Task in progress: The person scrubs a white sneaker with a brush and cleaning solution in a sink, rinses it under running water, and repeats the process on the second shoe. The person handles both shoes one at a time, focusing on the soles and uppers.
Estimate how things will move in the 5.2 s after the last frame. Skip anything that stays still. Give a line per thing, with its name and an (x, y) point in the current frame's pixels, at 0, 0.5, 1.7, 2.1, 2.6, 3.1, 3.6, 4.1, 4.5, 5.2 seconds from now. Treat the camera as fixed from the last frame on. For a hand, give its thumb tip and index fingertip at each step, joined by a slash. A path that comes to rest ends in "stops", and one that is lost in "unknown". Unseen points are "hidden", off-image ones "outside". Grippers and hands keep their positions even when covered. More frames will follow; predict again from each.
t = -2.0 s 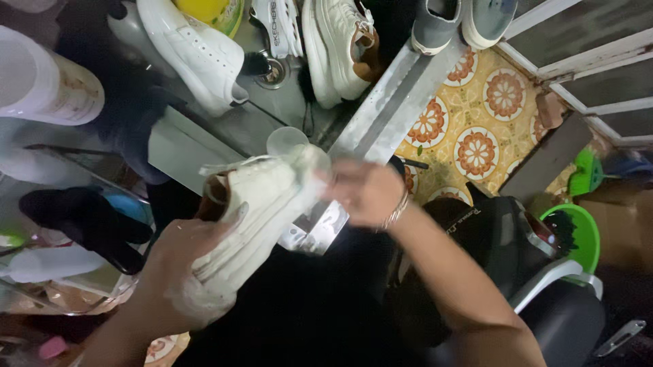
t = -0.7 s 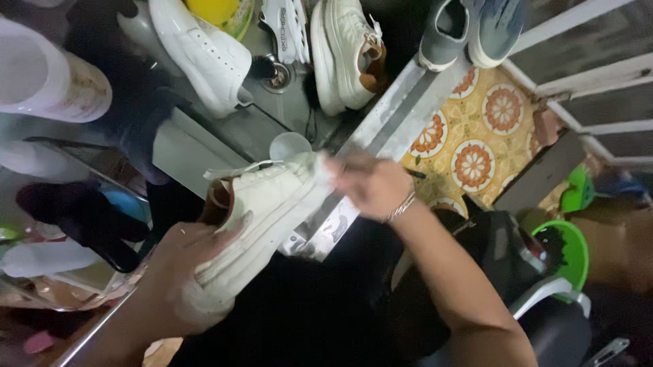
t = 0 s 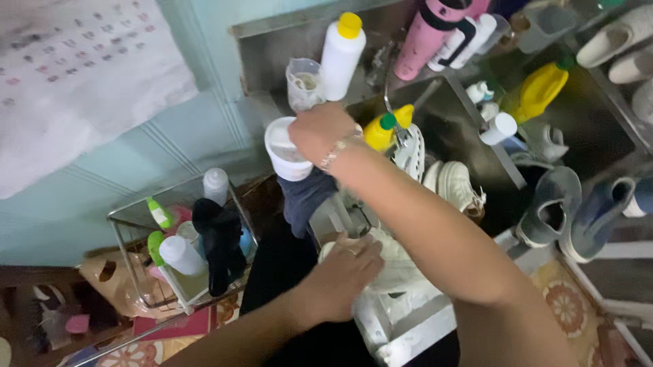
cream lace-up sneaker with tan lining: (383, 265) (352, 249) (405, 241) (406, 240) (436, 255) (422, 265) (417, 256) (407, 256) (398, 256) (373, 273)
small white scrub brush: (374, 192) (283, 131) (480, 286) (466, 292) (513, 288) (479, 286) (435, 287) (406, 300) (401, 291) (416, 255)
left hand: (353, 302)/(385, 261) (396, 282)/(409, 239) (458, 294)/(465, 270) (459, 295)/(465, 271) (438, 294)/(461, 265) (425, 294)/(439, 268) (417, 299)/(426, 265) (402, 312)/(405, 283) (381, 316)/(382, 291) (336, 323)/(359, 295)
right hand: (309, 141)/(310, 140) (309, 133)/(309, 130) (477, 299)/(482, 287) (482, 304)/(486, 297) (507, 299)/(508, 285) (462, 298)/(466, 278) (445, 298)/(443, 284) (428, 305)/(428, 288) (420, 296)/(418, 286) (412, 275)/(415, 273)

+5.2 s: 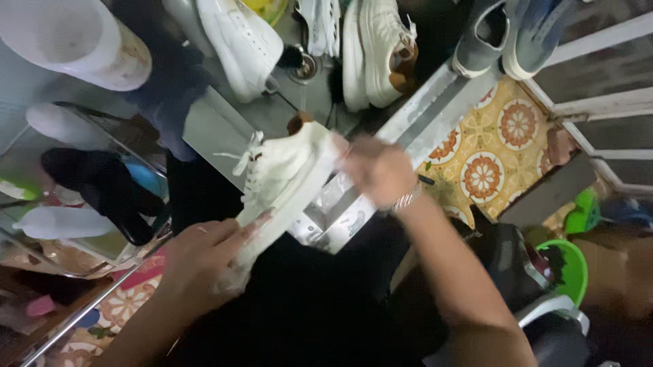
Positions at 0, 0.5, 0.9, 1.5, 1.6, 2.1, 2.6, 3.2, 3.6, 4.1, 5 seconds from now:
cream lace-up sneaker with tan lining: (281, 189) (289, 187) (291, 188) (297, 188) (296, 189) (306, 184) (301, 188) (295, 188) (291, 170) (290, 155) (331, 157)
small white scrub brush: (333, 148) (318, 182) (343, 166) (332, 174) (359, 143) (311, 215) (368, 141) (361, 152) (360, 155) (420, 185) (415, 229)
left hand: (250, 259)/(267, 220) (249, 259)/(280, 222) (252, 261)/(294, 213) (255, 265)/(300, 221) (259, 268)/(301, 226) (261, 269)/(298, 233) (258, 268)/(292, 239) (234, 264)/(266, 239) (219, 214)/(243, 173) (355, 206)/(393, 147) (387, 202)/(426, 143)
right hand: (332, 173)/(336, 170) (352, 190)/(339, 184) (364, 186)/(346, 172) (364, 186)/(339, 177) (360, 172)/(354, 159) (340, 225)/(318, 203) (360, 167)/(362, 167) (358, 178)/(357, 170) (362, 174)/(364, 179) (404, 201)/(410, 177) (401, 228)/(400, 205)

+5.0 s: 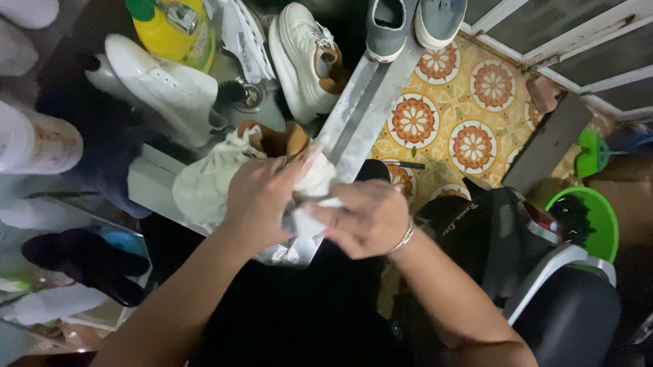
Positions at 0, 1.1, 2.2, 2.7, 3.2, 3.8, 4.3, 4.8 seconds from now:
cream lace-up sneaker with tan lining: (240, 175) (230, 175) (171, 186) (160, 199) (152, 183) (169, 184) (159, 184) (157, 195)
small white scrub brush: (309, 219) (291, 169) (232, 85) (232, 85) (232, 85) (232, 85) hidden hidden
cream lace-up sneaker with tan lining: (311, 61) (311, 61) (311, 61) (311, 61) (311, 61) (321, 53) (253, 91) (238, 95)
white laceless sneaker with black heel: (293, 75) (293, 75) (293, 75) (293, 75) (293, 75) (293, 75) (293, 75) (294, 61)
left hand: (314, 199)/(322, 135) (257, 202)/(196, 151) (144, 275)/(141, 261) (141, 284)/(121, 251) (140, 234)/(120, 215) (126, 233)/(124, 230) (128, 232)/(121, 224) (135, 224)/(125, 216)
right hand: (330, 220)/(321, 199) (311, 184)/(303, 165) (269, 127)/(275, 115) (239, 157)/(241, 155) (228, 170)/(233, 168) (324, 80)/(345, 53) (261, 85)/(272, 66) (277, 84)/(292, 54)

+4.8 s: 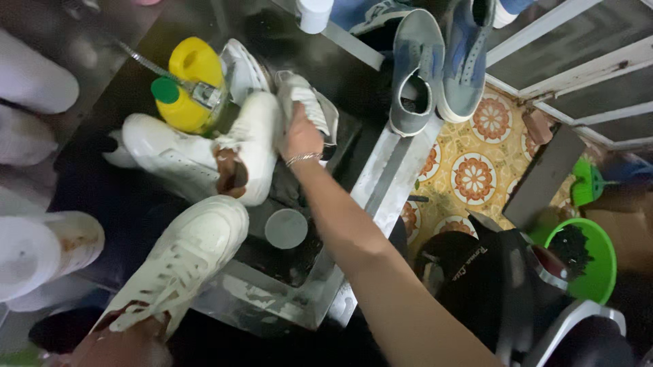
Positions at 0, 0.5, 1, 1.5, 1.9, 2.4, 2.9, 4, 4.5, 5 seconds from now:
cream lace-up sneaker with tan lining: (173, 273) (160, 266) (159, 255) (167, 260) (174, 253) (176, 239) (173, 256) (175, 231) stops
white laceless sneaker with black heel: (304, 112) (261, 97) (267, 97) (265, 107) stops
bunch of white shoelaces: hidden (288, 88) (288, 88) (288, 88) (288, 88) (288, 88) hidden (333, 169) (320, 164) (296, 186)
left hand: (152, 310)/(142, 302) (153, 300)/(140, 291) (150, 294)/(135, 286) (168, 287)/(152, 278) (178, 281)/(160, 273) (187, 263)/(168, 257) (199, 250)/(181, 243) (181, 227)/(180, 220) (174, 227)/(173, 225) (178, 225)/(179, 222)
right hand: (288, 138)/(303, 108) (261, 152)/(248, 113) (270, 147)/(259, 125) (319, 111)/(324, 103) (306, 122)/(301, 112) (306, 102)/(305, 99) (288, 100)/(288, 97) (389, 137)/(349, 139) (334, 139)/(322, 172) (357, 153)/(291, 131)

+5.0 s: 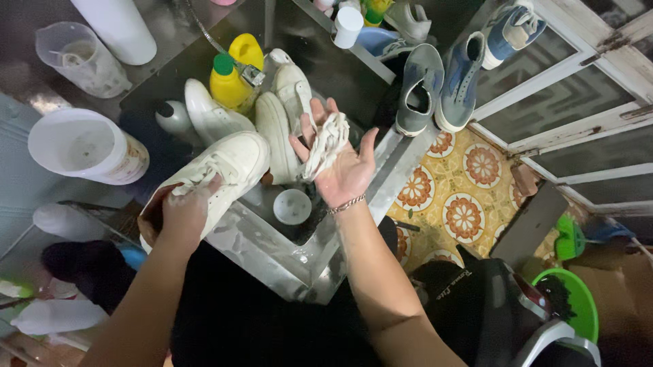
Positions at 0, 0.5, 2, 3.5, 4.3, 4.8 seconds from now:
cream lace-up sneaker with tan lining: (207, 186) (208, 186) (222, 182) (201, 187) stops
cream lace-up sneaker with tan lining: (276, 136) (276, 136) (276, 136) (276, 136) (265, 134) (329, 98)
bunch of white shoelaces: (326, 146) (326, 146) (22, 38) hidden hidden hidden
left hand: (216, 177)/(212, 181) (218, 180)/(211, 184) (234, 185)/(231, 182) (157, 175)/(191, 181) (165, 169)/(194, 168) (155, 168)/(180, 169)
right hand: (378, 126)/(331, 100) (377, 125)/(331, 95) outside (284, 189)/(293, 170) (258, 178)/(295, 138) (342, 125)/(349, 98)

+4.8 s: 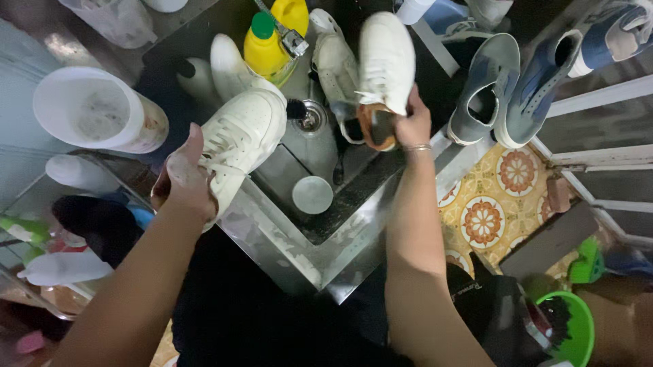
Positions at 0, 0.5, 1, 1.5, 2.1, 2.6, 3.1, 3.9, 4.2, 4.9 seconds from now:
cream lace-up sneaker with tan lining: (230, 151) (236, 148) (230, 191) (207, 181) (232, 172) (241, 170) (234, 173) (230, 206) (249, 194) (310, 204)
cream lace-up sneaker with tan lining: (385, 76) (404, 111) (400, 107) stops
white laceless sneaker with black heel: (237, 71) (237, 71) (254, 92) (337, 128) (352, 144) stops
pale blue and white handled brush: hidden hidden hidden (268, 105) (257, 100) (288, 93) (348, 78) (200, 86) (117, 91) (376, 201)
left hand: (190, 125)/(215, 129) (197, 122)/(231, 124) (178, 186)/(213, 179) (146, 177)/(189, 163) (193, 154)/(229, 154) (206, 154)/(241, 155) (223, 147)/(251, 138) (221, 174)/(251, 155) (227, 178)/(259, 161) (301, 211)/(324, 193)
right hand: (392, 111)/(408, 82) (373, 109)/(378, 95) (264, 145)/(266, 136) (354, 119)/(362, 122) (266, 133)/(268, 123) (271, 140)/(273, 127) (338, 87)/(356, 67) (116, 105)/(124, 101) (197, 107)/(145, 72) (360, 214)/(371, 194)

